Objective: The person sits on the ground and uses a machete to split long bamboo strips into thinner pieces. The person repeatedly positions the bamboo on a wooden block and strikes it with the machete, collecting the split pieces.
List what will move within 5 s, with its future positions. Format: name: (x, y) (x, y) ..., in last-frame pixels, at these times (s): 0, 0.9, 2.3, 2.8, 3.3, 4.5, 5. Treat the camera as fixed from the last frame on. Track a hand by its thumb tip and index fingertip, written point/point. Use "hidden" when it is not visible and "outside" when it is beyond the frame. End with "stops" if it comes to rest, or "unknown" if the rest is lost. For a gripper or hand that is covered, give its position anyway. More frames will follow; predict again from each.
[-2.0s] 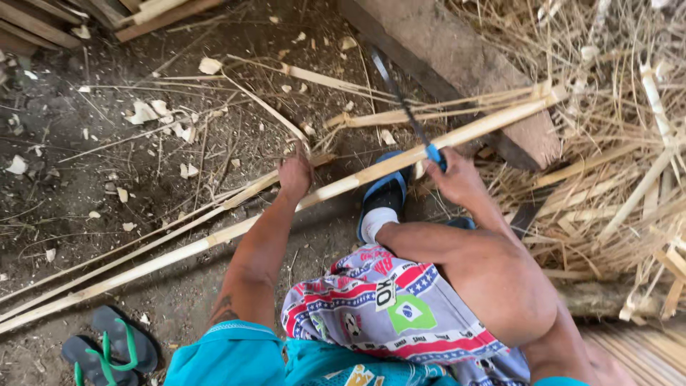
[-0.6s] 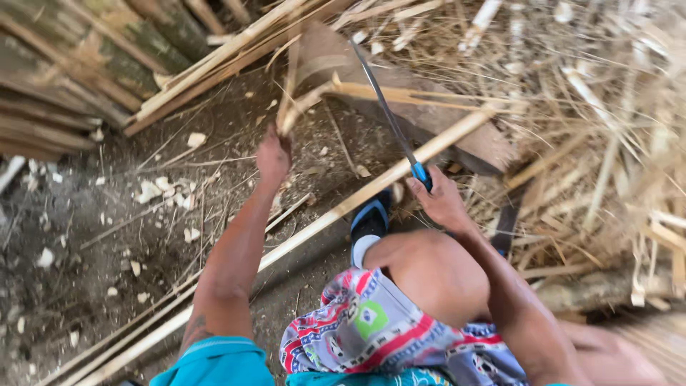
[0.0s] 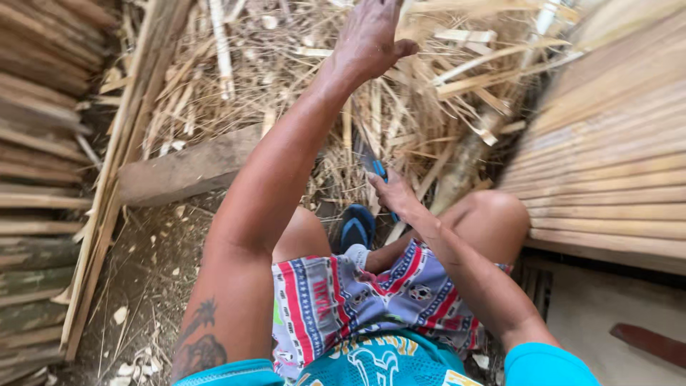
machete with blue handle: (371, 161) (342, 145) (310, 129) (276, 193) (272, 159) (268, 186) (307, 126)
long flat bamboo strip: (256, 297) (268, 267) (260, 256) (270, 245) (274, 240) (262, 256) (255, 261)
left hand: (414, 44)/outside (284, 239)/(275, 234) (283, 226)/(267, 215) (284, 216)/(281, 216) (289, 210)/(283, 210) (282, 221)/(286, 232) (277, 237)/(264, 223)
right hand: (370, 174)/(377, 184) (349, 171)/(353, 176) (342, 160)/(355, 152) (324, 187)/(338, 172) (320, 176)/(337, 169) (320, 191)/(333, 176) (337, 153)/(353, 149)

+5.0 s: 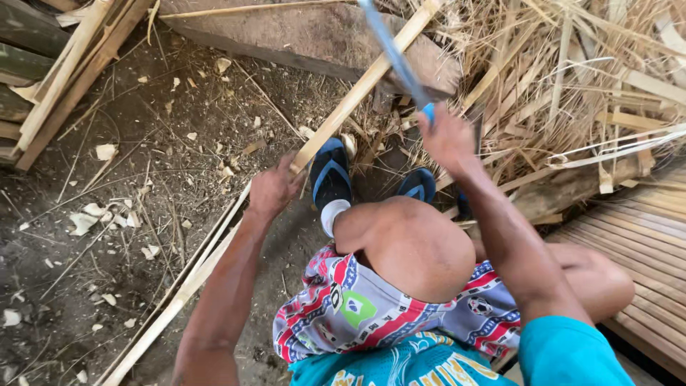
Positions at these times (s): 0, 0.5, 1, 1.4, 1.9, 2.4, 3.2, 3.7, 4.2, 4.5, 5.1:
machete with blue handle: (399, 62) (332, 131) (327, 115) (457, 54) (411, 52) (436, 38) (395, 90) (439, 82) (442, 79) (410, 66) (330, 119)
long flat bamboo strip: (273, 195) (281, 188) (292, 181) (264, 195) (243, 220) (218, 237) (268, 42) (375, 14) (395, 7) (350, 78) (342, 112)
left hand: (305, 176)/(293, 153) (301, 164)/(294, 159) (323, 149)/(314, 162) (284, 179)/(278, 176) (304, 145)/(292, 134) (325, 145)/(301, 121) (322, 88)/(318, 75) (348, 117)/(328, 112) (358, 107)/(337, 100) (322, 147)/(327, 141) (315, 165)/(312, 170)
right hand: (419, 115)/(436, 117) (392, 164)/(412, 154) (379, 161)/(399, 154) (457, 96)/(471, 106) (423, 95)/(439, 102) (440, 70)/(452, 98) (400, 140)/(414, 147) (437, 134)/(430, 144) (430, 135)/(427, 146) (430, 132)/(438, 127) (387, 154)/(407, 143)

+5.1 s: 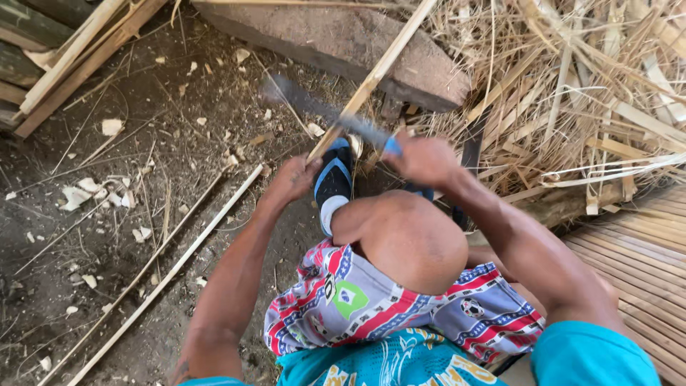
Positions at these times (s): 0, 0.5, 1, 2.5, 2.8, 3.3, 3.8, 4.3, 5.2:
machete with blue handle: (338, 117) (330, 127) (466, 44) (364, 84) (433, 53) (365, 79) (428, 51) (446, 45) (412, 64)
long flat bamboo strip: (348, 113) (337, 125) (323, 135) (334, 132) (325, 138) (334, 118) (289, 172) (281, 192) (284, 185)
left hand: (318, 160)/(314, 166) (314, 156)/(311, 153) (292, 177)/(286, 174) (319, 172)/(315, 176) (301, 191)/(294, 201) (338, 128)/(340, 116) (311, 168)/(310, 161) (288, 191)/(284, 185) (287, 184)/(276, 190)
right hand: (388, 154)/(408, 146) (386, 165)/(406, 159) (462, 89)/(477, 99) (400, 137)/(418, 132) (443, 91)/(459, 99) (400, 129)/(416, 131) (446, 90)/(463, 96) (439, 87)/(456, 103) (437, 110)/(444, 110)

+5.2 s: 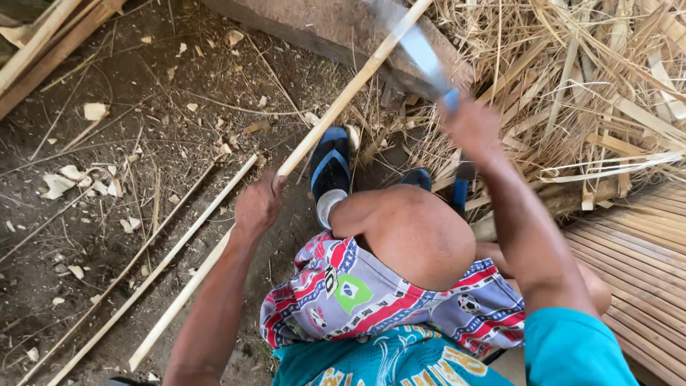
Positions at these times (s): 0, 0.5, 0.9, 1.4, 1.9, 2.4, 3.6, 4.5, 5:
machete with blue handle: (418, 51) (351, 98) (412, 58) (351, 107) (436, 64) (358, 95) (326, 143) (323, 119) (388, 57)
long flat bamboo strip: (281, 177) (285, 169) (279, 173) (289, 183) (292, 187) (300, 174) (294, 183) (284, 173) (291, 178)
left hand: (284, 176)/(273, 181) (297, 162)/(292, 165) (286, 176)/(279, 176) (308, 168)/(308, 149) (316, 176)/(315, 147) (350, 124)/(349, 112) (318, 161)/(302, 154) (331, 129)/(319, 144) (311, 165)/(302, 173)
right hand: (442, 102)/(448, 101) (397, 149)/(421, 134) (449, 109)/(457, 120) (400, 156)/(416, 152) (454, 117)/(468, 127) (406, 149)/(422, 147) (380, 176)/(401, 161) (386, 155)/(403, 145) (428, 114)/(443, 121)

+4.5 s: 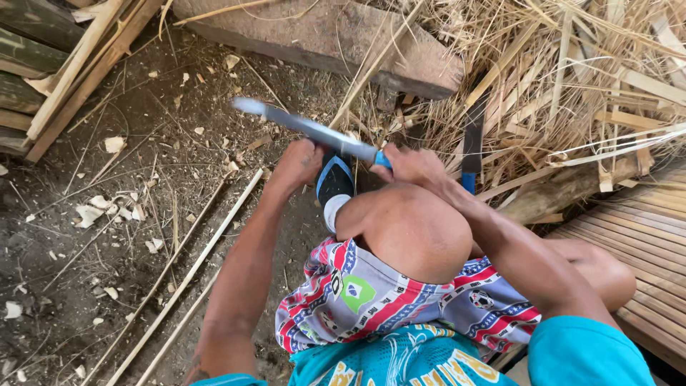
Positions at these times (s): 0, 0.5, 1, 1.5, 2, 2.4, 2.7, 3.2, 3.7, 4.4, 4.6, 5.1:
machete with blue handle: (316, 132) (372, 66) (383, 65) (420, 56) (373, 73) (506, 35) (318, 138) (366, 72) (359, 97) (344, 140) (414, 69) (372, 90)
long flat bamboo strip: (284, 188) (292, 192) (339, 148) (296, 185) (282, 193) (280, 195) (294, 187) (295, 192) (285, 198) (290, 195) (289, 195) (299, 186)
left hand: (325, 141)/(316, 156) (309, 178)/(303, 187) (362, 121)/(357, 123) (325, 166)/(319, 147) (319, 161)/(307, 162) (296, 186)/(283, 188) (322, 158)/(311, 180) (324, 168)/(320, 171) (304, 181)/(302, 187) (309, 176)/(313, 155) (306, 183)/(305, 165) (345, 133)/(344, 122)
right hand: (380, 161)/(397, 149) (418, 116)/(434, 122) (411, 112)/(428, 120) (441, 95)/(458, 97) (406, 121)/(426, 123) (490, 68)/(502, 78) (385, 164)/(404, 153) (405, 132)/(423, 134) (410, 142)/(431, 134) (405, 159)/(423, 152) (439, 119)/(458, 125) (414, 141)/(434, 142)

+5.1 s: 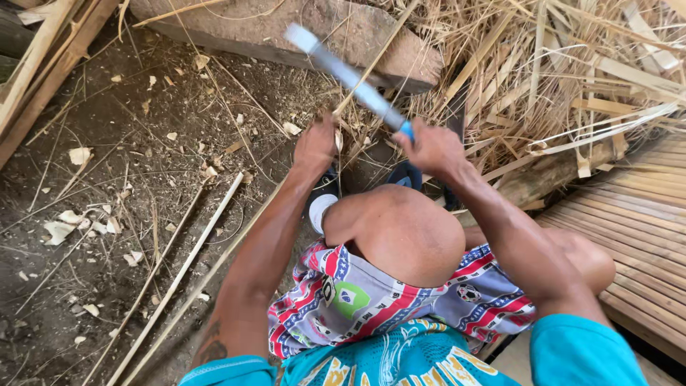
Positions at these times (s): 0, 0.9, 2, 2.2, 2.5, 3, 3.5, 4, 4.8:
machete with blue handle: (354, 84) (440, 46) (439, 30) (319, 118) (397, 49) (427, 33) (344, 72) (409, 45) (464, 32)
long flat bamboo strip: (284, 184) (277, 195) (278, 193) (273, 192) (269, 191) (269, 194) (286, 188) (276, 188) (261, 196)
left hand: (328, 128)/(326, 117) (293, 179)/(287, 181) (293, 185)/(283, 169) (295, 167)/(283, 159) (290, 169)/(280, 169) (285, 178)/(284, 172) (309, 164)/(310, 169) (307, 150)/(295, 139) (279, 184)/(274, 174)
right hand: (399, 134)/(419, 135) (452, 87)/(461, 92) (448, 70)/(468, 83) (373, 161)/(391, 152) (408, 102)/(428, 107) (442, 78)/(452, 86) (390, 127)/(409, 125) (424, 85)/(444, 88) (463, 53)/(466, 72)

